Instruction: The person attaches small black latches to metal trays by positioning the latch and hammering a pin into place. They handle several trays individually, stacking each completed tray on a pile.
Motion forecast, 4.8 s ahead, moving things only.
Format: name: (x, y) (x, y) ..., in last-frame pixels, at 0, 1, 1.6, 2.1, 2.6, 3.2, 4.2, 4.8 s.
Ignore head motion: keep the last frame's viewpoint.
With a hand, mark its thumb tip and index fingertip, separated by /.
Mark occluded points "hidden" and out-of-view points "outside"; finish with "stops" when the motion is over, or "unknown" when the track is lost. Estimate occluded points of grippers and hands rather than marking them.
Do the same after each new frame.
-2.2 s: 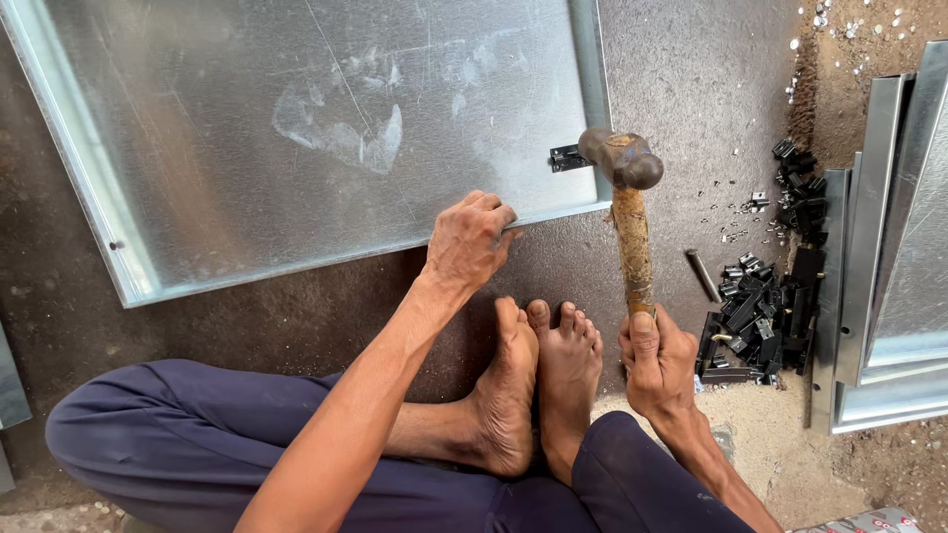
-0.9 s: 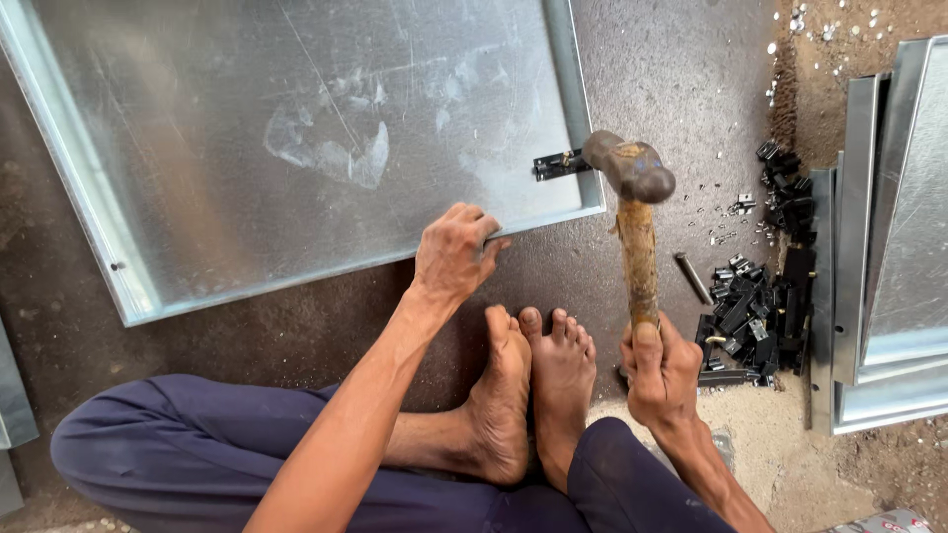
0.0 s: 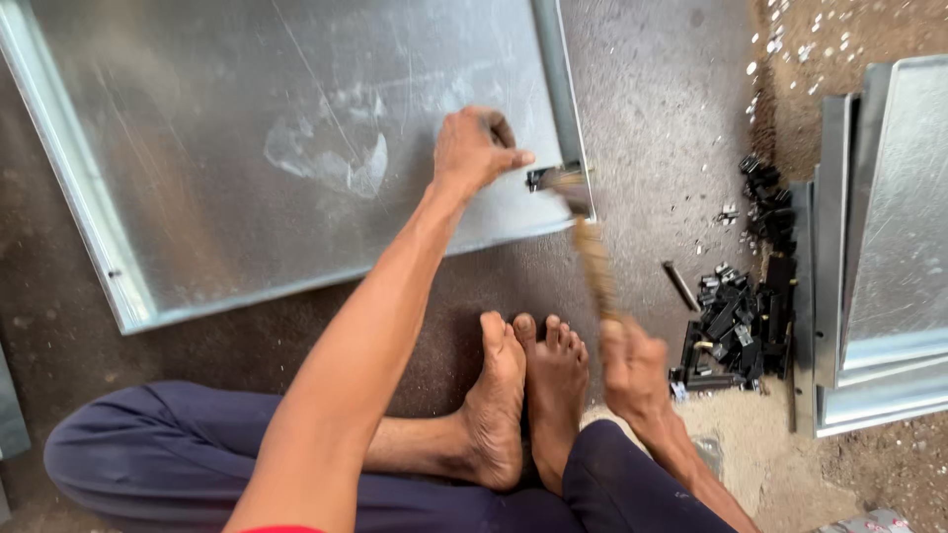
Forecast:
shallow metal tray with white smudge: (304, 126) (304, 126) (304, 126) (304, 126) (319, 134) outside (265, 183) (267, 159)
wooden-handled ball-peen hammer: (592, 266) (587, 274) (831, 231) (638, 291) stops
small black latch with brass bolt: (551, 178) (551, 190) (559, 196) (561, 168) (552, 185) hidden hidden hidden
left hand: (529, 159)/(511, 150) (523, 184)/(508, 156) (527, 185)/(512, 168) (547, 162)/(513, 145) (449, 251)/(439, 238) unknown
right hand: (614, 328)/(609, 346) (613, 332)/(603, 359) (684, 345)/(662, 333) (651, 349)/(651, 361) (608, 323)/(616, 305) (553, 130)/(579, 100) (723, 317)/(762, 299) (684, 332)/(697, 305)

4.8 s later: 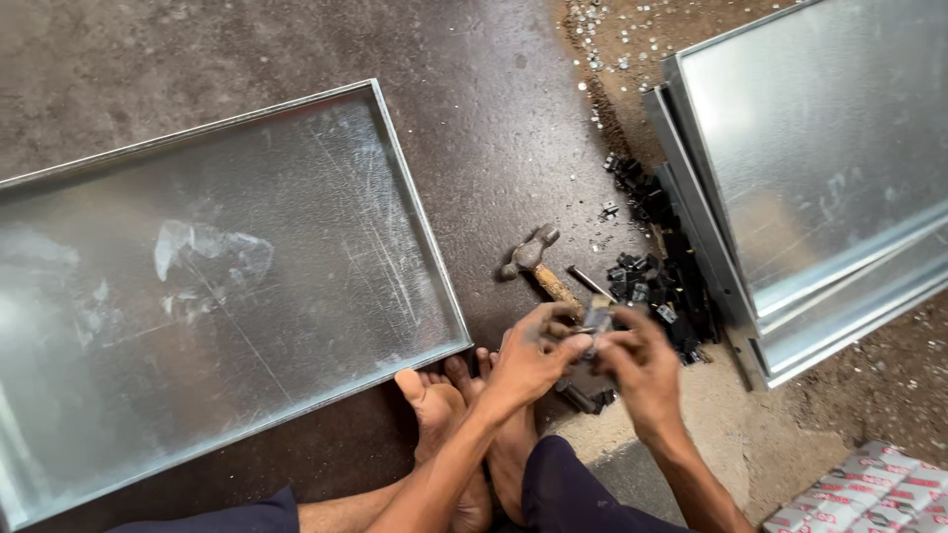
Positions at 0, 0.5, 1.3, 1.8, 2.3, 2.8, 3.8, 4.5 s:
wooden-handled ball-peen hammer: (554, 287) (554, 287) (554, 287) (554, 287) (549, 304) (477, 192) (484, 143) (507, 122)
small black latch with brass bolt: (592, 326) (326, 239) (352, 128) (367, 110) (365, 120) (361, 125) (365, 122) (345, 116)
left hand: (577, 335)/(570, 310) (326, 253)/(316, 224) (349, 142)/(341, 124) (362, 128)/(351, 109) (361, 134)/(348, 119) (349, 136)/(341, 129) (359, 129)/(352, 127) (341, 133)/(331, 111)
right hand: (610, 340)/(618, 310) (554, 196)/(561, 190) (396, 103)/(390, 85) (383, 118)/(399, 126) (535, 309)/(561, 278) (483, 226)/(489, 238) (486, 198)/(502, 229) (507, 180)/(516, 213)

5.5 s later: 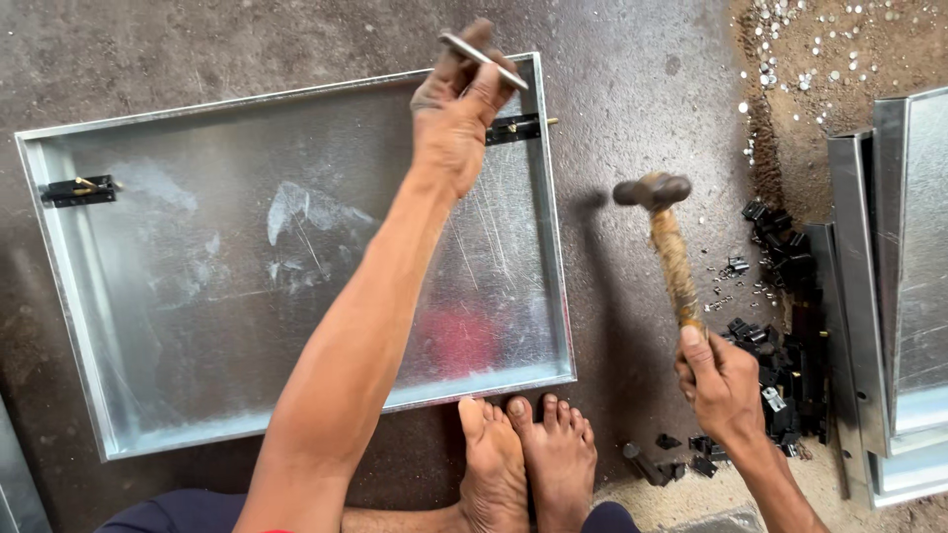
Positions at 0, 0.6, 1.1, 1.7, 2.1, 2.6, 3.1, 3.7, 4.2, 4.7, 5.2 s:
wooden-handled ball-peen hammer: (675, 274) (854, 123) (710, 115) (673, 236) (714, 297) (708, 292) (706, 292) (657, 263) (798, 264) (710, 273) (650, 290)
small black latch with brass bolt: (512, 130) (534, 106) (540, 102) (532, 135) (532, 135) (532, 135) (532, 133) (516, 132) (522, 137) stops
thin silver metal punch: (483, 61) (536, 74) (542, 77) (735, 331) stops
thick dark bolt-shaped punch: (641, 463) (641, 463) (641, 463) (641, 463) (641, 463) (641, 463) (641, 463) (641, 463) (609, 359) (572, 237) (540, 83)
left hand: (493, 70)/(489, 37) (538, 86)/(540, 62) (536, 87)/(539, 67) (616, 397)/(630, 390) (626, 474)/(642, 468) (544, 161)/(519, 123) (532, 141)/(523, 126) (513, 139)/(504, 125) (654, 437)/(673, 427) (597, 247)/(595, 222) (537, 94)/(544, 61)
right hand: (691, 333)/(683, 368) (802, 252)/(756, 270) (687, 213)/(680, 254) (696, 297)/(695, 326) (720, 354)/(711, 385) (715, 349)/(709, 381) (714, 352)/(701, 381) (668, 328)/(656, 355) (788, 343)/(764, 369) (723, 338)/(710, 364) (674, 343)/(673, 383)

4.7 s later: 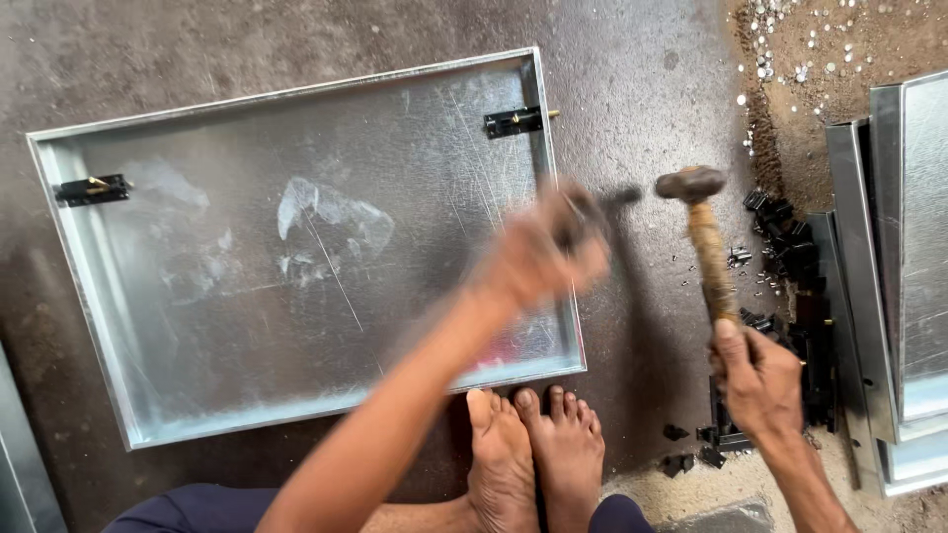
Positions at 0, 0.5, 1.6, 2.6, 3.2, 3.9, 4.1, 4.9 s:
shallow metal tray with white smudge: (318, 244) (318, 244) (318, 244) (318, 244) (318, 244) (296, 256) (286, 253) (323, 262)
wooden-handled ball-peen hammer: (711, 264) (652, 282) (668, 378) (668, 378) (668, 378) (668, 378) (668, 378) (716, 358)
small black latch with brass bolt: (92, 191) (92, 191) (92, 191) (92, 191) (92, 191) (35, 202) (39, 199) (108, 201)
small black latch with brass bolt: (514, 123) (514, 123) (546, 80) (531, 96) (520, 98) (538, 161) (534, 148) (515, 134)
thick dark bolt-shaped punch: (570, 225) (532, 62) (518, 55) (520, 86) (498, 207) outside outside (374, 242)
small dark metal block: hidden hidden (671, 271) (744, 247) (724, 263) (729, 302) stops
left hand: (595, 235)/(593, 211) (534, 87)/(540, 55) (535, 112)/(520, 80) (528, 120)/(496, 108) (479, 216)/(480, 200) (374, 314)/(324, 318) (398, 325)/(357, 339) (454, 229)/(436, 223)
right hand: (724, 325)/(712, 353) (675, 331)/(676, 372) (747, 341)/(753, 335) (737, 233)/(762, 218) (739, 234)/(749, 221) (547, 180)/(558, 165) (557, 185)/(568, 166) (722, 404)/(735, 392)

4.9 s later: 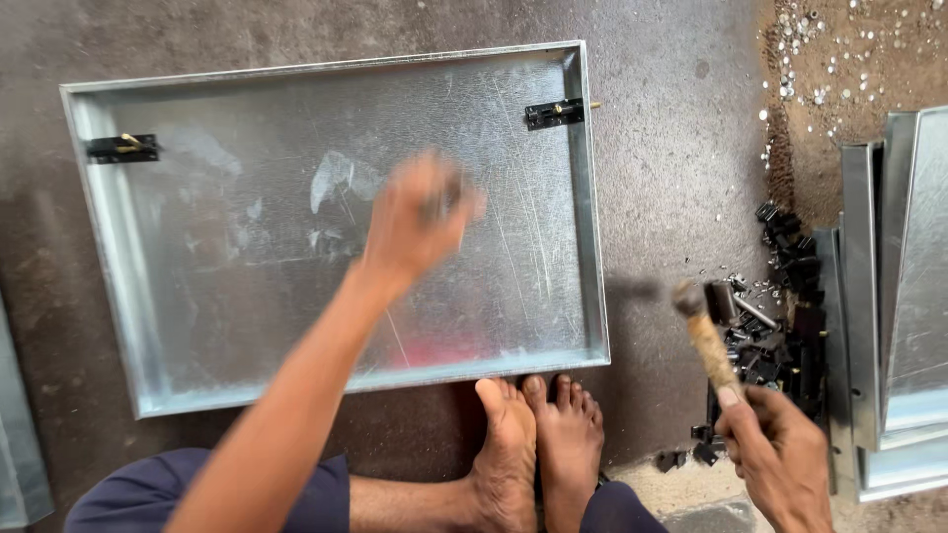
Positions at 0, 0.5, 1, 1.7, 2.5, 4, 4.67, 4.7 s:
shallow metal tray with white smudge: (348, 225) (336, 212) (348, 218) (342, 218) (344, 209) (327, 212) (366, 233) (370, 233)
wooden-handled ball-peen hammer: (713, 355) (625, 225) (637, 219) (638, 217) (610, 190) (678, 334) (680, 374) (680, 374)
small black latch with brass bolt: (123, 148) (123, 148) (123, 148) (123, 148) (123, 148) (123, 148) (143, 152) (145, 152)
small black latch with brass bolt: (554, 114) (565, 105) (569, 114) (564, 118) (556, 102) (548, 90) (564, 117) (567, 118)
thick dark bolt-shaped punch: (444, 195) hidden hidden hidden hidden hidden (444, 372) (445, 377)
left hand: (482, 204)/(464, 197) (539, 102)/(518, 19) (544, 108)/(518, 19) (543, 111)/(505, 35) (540, 100)/outside (568, 104)/(553, 85) (476, 388)/(455, 375) (477, 388)/(456, 376)
right hand: (723, 395)/(734, 386) (637, 288)/(632, 306) (642, 276)/(637, 307) (643, 273)/(636, 306) (637, 257)/(636, 294) (691, 394)/(705, 404) (739, 268)/(747, 266) (744, 267)/(751, 265)

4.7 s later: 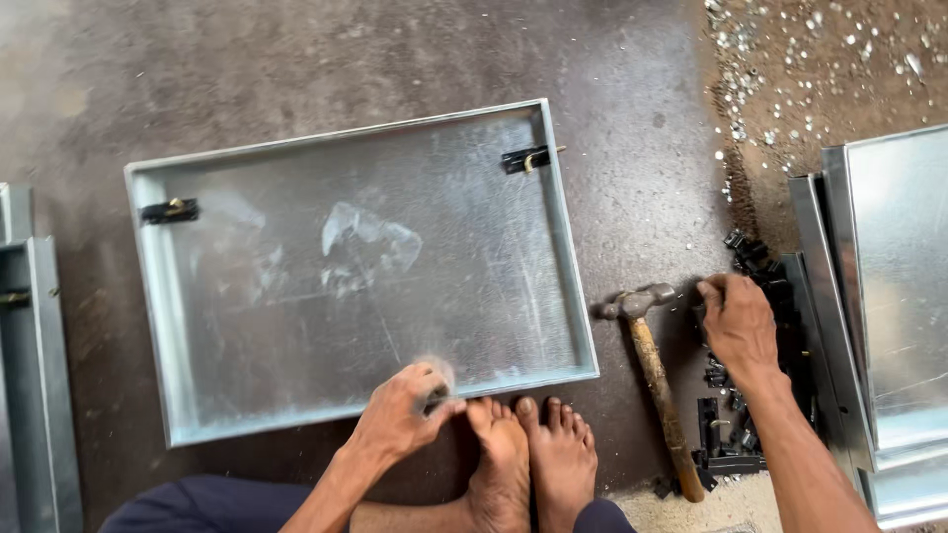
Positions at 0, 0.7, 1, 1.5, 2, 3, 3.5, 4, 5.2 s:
shallow metal tray with white smudge: (363, 269) (322, 237) (358, 276) (347, 257) (338, 260) (344, 261) (344, 262) (349, 265) (355, 250)
wooden-handled ball-peen hammer: (656, 385) (656, 385) (656, 385) (675, 334) (587, 199) (583, 186) (572, 190) (584, 207) (845, 215)
small black latch with brass bolt: (170, 212) (102, 207) (161, 223) (167, 203) stops
small black latch with brass bolt: (526, 158) (512, 140) (520, 164) (520, 154) stops
thick dark bolt-shaped punch: (434, 397) (287, 304) (429, 404) hidden hidden hidden hidden hidden hidden
left hand: (464, 405)/(445, 396) (400, 292)/(370, 312) (468, 401)/(449, 406) (456, 200)/(436, 172) (496, 149)/(463, 110) (499, 156)/(461, 126) (501, 156)/(462, 126) (499, 160)/(465, 125) (744, 345)/(735, 343)
right hand: (710, 280)/(718, 279) (563, 169)/(572, 152) (652, 325)/(672, 302) (690, 386)/(709, 378) (615, 257)/(618, 283) (605, 239)/(615, 268) (598, 243)/(613, 273) (604, 258)/(616, 287) (829, 301)/(797, 336)

